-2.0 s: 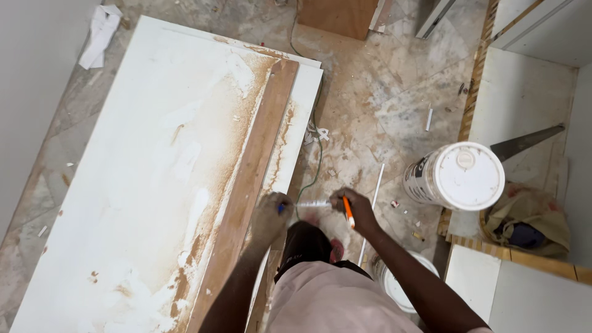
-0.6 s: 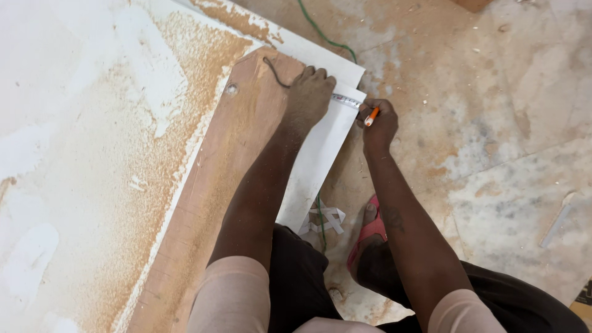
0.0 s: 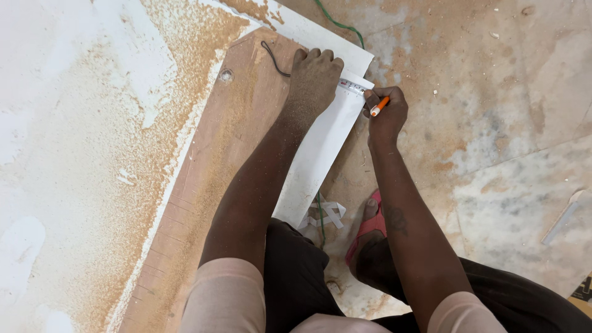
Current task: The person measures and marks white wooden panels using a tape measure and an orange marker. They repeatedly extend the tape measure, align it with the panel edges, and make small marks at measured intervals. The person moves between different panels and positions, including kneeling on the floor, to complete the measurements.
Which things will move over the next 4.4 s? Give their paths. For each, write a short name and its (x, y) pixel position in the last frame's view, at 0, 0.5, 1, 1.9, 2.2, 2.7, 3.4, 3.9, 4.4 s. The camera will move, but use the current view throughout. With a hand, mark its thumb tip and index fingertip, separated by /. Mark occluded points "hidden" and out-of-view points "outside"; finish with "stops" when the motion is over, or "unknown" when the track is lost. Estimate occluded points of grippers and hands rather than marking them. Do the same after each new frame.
orange marker: (379, 106) (379, 109) (410, 106) (380, 109) (379, 109) (380, 111) (405, 107) (422, 105) (385, 109)
right hand: (366, 91)/(372, 94) (367, 92)/(372, 95) (393, 87)/(392, 86) (366, 93)/(371, 95) (366, 92)/(372, 94) (365, 94)/(371, 95) (377, 85)/(373, 81) (398, 81)/(398, 80) (366, 93)/(372, 90)

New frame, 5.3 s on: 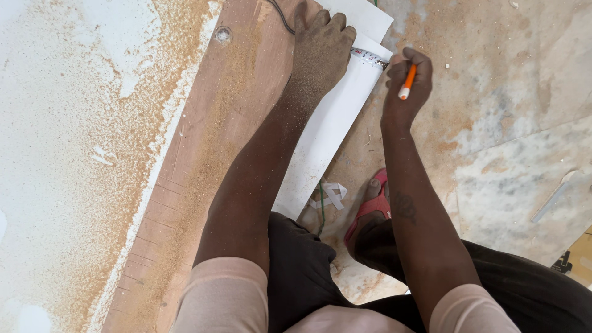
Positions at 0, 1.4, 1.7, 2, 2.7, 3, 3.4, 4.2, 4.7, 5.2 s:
blue tape measure: (338, 45) (339, 46) (339, 47) (338, 46) (339, 46) (339, 46) (339, 45) (344, 26) (340, 15) (341, 16)
orange marker: (408, 80) (388, 73) stops
left hand: (342, 44)/(344, 38) (344, 44)/(344, 39) (345, 44)/(344, 38) (344, 44)/(344, 36) (343, 43)/(344, 39) (343, 43)/(344, 38) (342, 43)/(343, 40) (354, 23)/(347, 21) (345, 13)/(342, 9) (345, 15)/(342, 14)
right hand: (399, 57)/(401, 54) (364, 62)/(366, 60) stops

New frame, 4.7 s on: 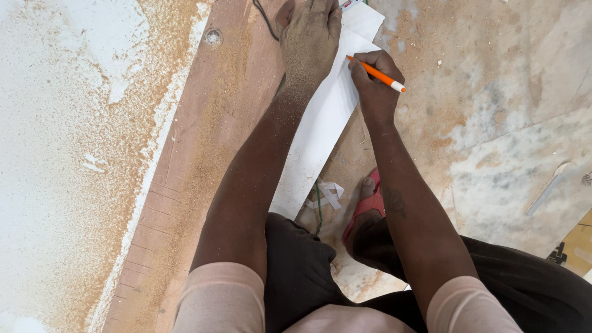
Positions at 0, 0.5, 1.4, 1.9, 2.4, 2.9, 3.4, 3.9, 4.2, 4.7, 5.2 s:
blue tape measure: (331, 13) (332, 14) (237, 87) (191, 231) (179, 222) (182, 222) (177, 234) (175, 232) (177, 238) stops
orange marker: (377, 74) (379, 72) (421, 37) outside outside outside outside outside outside outside (283, 106)
left hand: (337, 11)/(333, 7) (337, 13)/(333, 12) (218, 32)/(241, 56) (206, 207)/(174, 199) (205, 198)/(155, 187) (199, 192)/(152, 181) (190, 205)/(148, 188) (180, 214)/(160, 189) (179, 223)/(158, 191) (187, 215)/(160, 192) (183, 217)/(160, 190)
right hand: (353, 62)/(355, 60) (355, 63)/(356, 60) (401, 25)/(399, 20) (320, 5)/outside outside outside outside outside outside outside (290, 94)/(281, 85)

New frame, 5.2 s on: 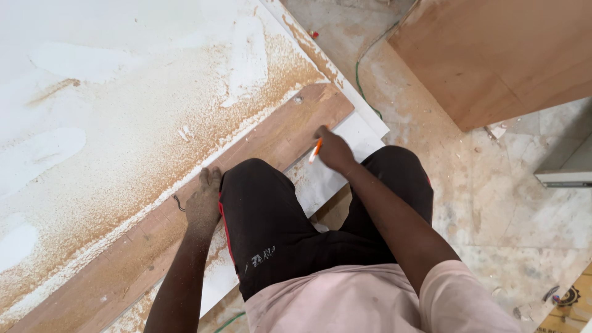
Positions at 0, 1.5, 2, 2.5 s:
orange marker: (316, 150) (382, 99) (337, 132) (308, 158)
right hand: (324, 144)/(321, 137) (376, 99)/(374, 102) (342, 129)/(342, 121) (316, 155)/(307, 146)

